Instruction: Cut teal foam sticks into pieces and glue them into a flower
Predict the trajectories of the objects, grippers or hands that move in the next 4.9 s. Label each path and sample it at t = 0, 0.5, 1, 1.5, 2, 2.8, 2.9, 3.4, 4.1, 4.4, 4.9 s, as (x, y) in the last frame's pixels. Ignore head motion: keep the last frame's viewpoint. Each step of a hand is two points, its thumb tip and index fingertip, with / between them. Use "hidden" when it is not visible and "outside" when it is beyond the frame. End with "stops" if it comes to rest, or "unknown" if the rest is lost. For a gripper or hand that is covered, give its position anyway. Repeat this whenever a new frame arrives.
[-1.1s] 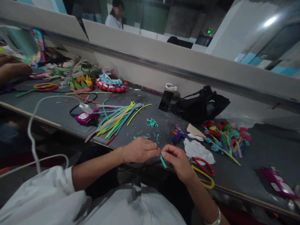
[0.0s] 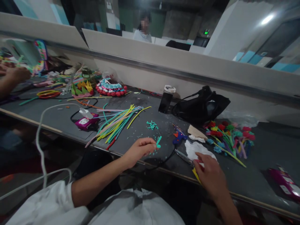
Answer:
teal fuzzy craft stick: (157, 145) (164, 158) (165, 162) (165, 162) (167, 158) (170, 149) (171, 148) (149, 146) (154, 150) (160, 150) (170, 154)
scissors with red and yellow handles: (193, 166) (207, 172) (207, 172) (207, 172) (207, 172) (207, 172) (207, 172) (192, 164) (194, 165) (194, 168) (203, 175)
left hand: (157, 147)/(156, 150) (169, 156)/(167, 159) (174, 158)/(171, 161) (178, 156)/(173, 158) (177, 154)/(176, 154) (178, 148)/(173, 148) (178, 148)/(174, 147) (159, 133)/(158, 132) (152, 134)/(151, 131) (152, 136)/(151, 132) (157, 137)/(158, 135)
right hand: (195, 161)/(195, 156) (176, 161)/(173, 156) (178, 158)/(174, 159) (176, 159)/(174, 158) (183, 152)/(179, 153) (180, 152)/(177, 154) (180, 152)/(176, 154) (205, 173)/(202, 162) (201, 172)/(199, 160) (197, 174)/(192, 163) (203, 191)/(198, 172)

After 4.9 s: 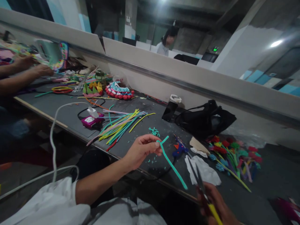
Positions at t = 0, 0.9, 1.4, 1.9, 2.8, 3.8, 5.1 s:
teal fuzzy craft stick: (171, 164) (181, 190) (165, 158) (147, 140) (154, 137) (155, 136) (145, 146)
scissors with red and yellow handles: (203, 193) (181, 181) (208, 180) (205, 177) (196, 169) stops
left hand: (160, 144)/(161, 143) (177, 163)/(173, 165) (160, 140)/(159, 139) (151, 129)/(148, 130) (153, 136)/(153, 137) (155, 135)/(155, 137) (155, 139)/(152, 143)
right hand: (202, 211)/(198, 188) (174, 187)/(181, 174) (203, 183)/(211, 179) unknown

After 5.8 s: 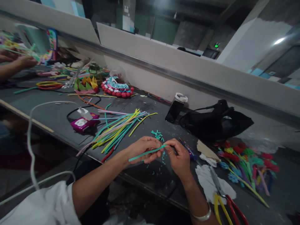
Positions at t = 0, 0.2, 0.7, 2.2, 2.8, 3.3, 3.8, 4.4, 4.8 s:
teal fuzzy craft stick: (148, 153) (147, 153) (146, 155) (164, 179) (167, 182) (176, 194) (176, 193) stops
scissors with red and yellow handles: (221, 196) (221, 196) (221, 196) (233, 204) outside (202, 224) (201, 222) stops
left hand: (163, 146)/(162, 152) (162, 148)/(161, 152) (161, 151)/(161, 153) (181, 166)/(177, 164) (183, 167)/(180, 168) (192, 175)/(186, 177) (193, 175)/(187, 178) stops
right hand: (166, 146)/(164, 148) (166, 147)/(164, 148) (166, 149)/(164, 151) (235, 215)/(239, 207) outside/(219, 212) outside/(188, 211) outside/(192, 206) outside/(189, 205) outside/(188, 206)

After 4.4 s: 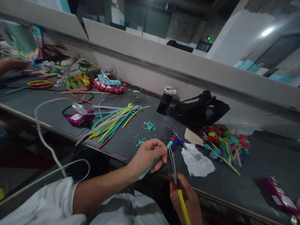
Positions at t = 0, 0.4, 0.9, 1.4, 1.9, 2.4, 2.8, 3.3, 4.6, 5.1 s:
teal fuzzy craft stick: (156, 161) (156, 161) (156, 163) (155, 164) (154, 165) (144, 157) (158, 162) (143, 148) (141, 151) (145, 161)
scissors with red and yellow handles: (175, 181) (176, 181) (176, 181) (176, 182) (175, 182) (186, 176) (172, 159) (171, 153) hidden (209, 169)
left hand: (169, 148)/(166, 152) (169, 148)/(165, 153) (170, 149)/(165, 153) (170, 151)/(166, 155) (169, 152)/(165, 155) (158, 146)/(156, 146) (161, 160)/(159, 165) (155, 140)/(152, 142) (151, 144)/(149, 146) (156, 149)/(153, 151)
right hand: (174, 191)/(171, 175) (174, 189)/(171, 176) (169, 188)/(172, 176) (171, 188)/(173, 175) (169, 190)/(169, 178) (178, 181)/(183, 169) (165, 160)/(169, 151) (167, 156)/(172, 147) unknown

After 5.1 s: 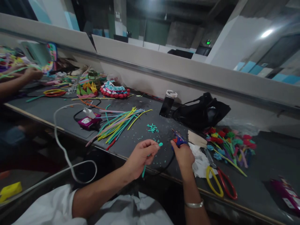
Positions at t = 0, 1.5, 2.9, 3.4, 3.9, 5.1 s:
teal fuzzy craft stick: (150, 158) (155, 162) (154, 150) stops
blue hot glue gun: (180, 141) (185, 151) hidden (173, 169) stops
left hand: (160, 147)/(157, 150) (165, 152)/(161, 159) (157, 147)/(156, 151) stops
right hand: (175, 141)/(179, 150) (167, 156)/(170, 152) unknown

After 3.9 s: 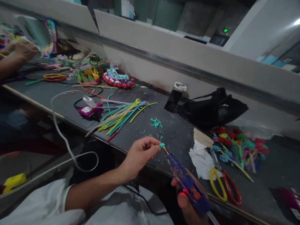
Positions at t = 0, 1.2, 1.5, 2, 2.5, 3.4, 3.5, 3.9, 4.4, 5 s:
teal fuzzy craft stick: (157, 148) (158, 147) (158, 147) (159, 147) (158, 147) (158, 147) (158, 147) (152, 148) (146, 141) (141, 135)
blue hot glue gun: (186, 182) (187, 180) (187, 180) (191, 177) (186, 175) (183, 175) (182, 175) (183, 157) (176, 145) (166, 143)
left hand: (163, 146)/(161, 147) (164, 146)/(161, 148) (164, 146)/(161, 148) (163, 146)/(161, 149) (163, 144)/(161, 148) (163, 144)/(160, 149) (163, 145)/(160, 149) (162, 137)/(159, 142) (153, 129)/(153, 134) (148, 124)/(148, 129)
right hand: (182, 203)/(174, 186) (182, 200)/(177, 191) (179, 191)/(177, 190) (181, 188)/(179, 188) (179, 188)/(177, 188) (174, 186)/(178, 187) (174, 185)/(179, 188) (176, 161)/(183, 160) (175, 151)/(183, 151) (164, 124)/(165, 126)

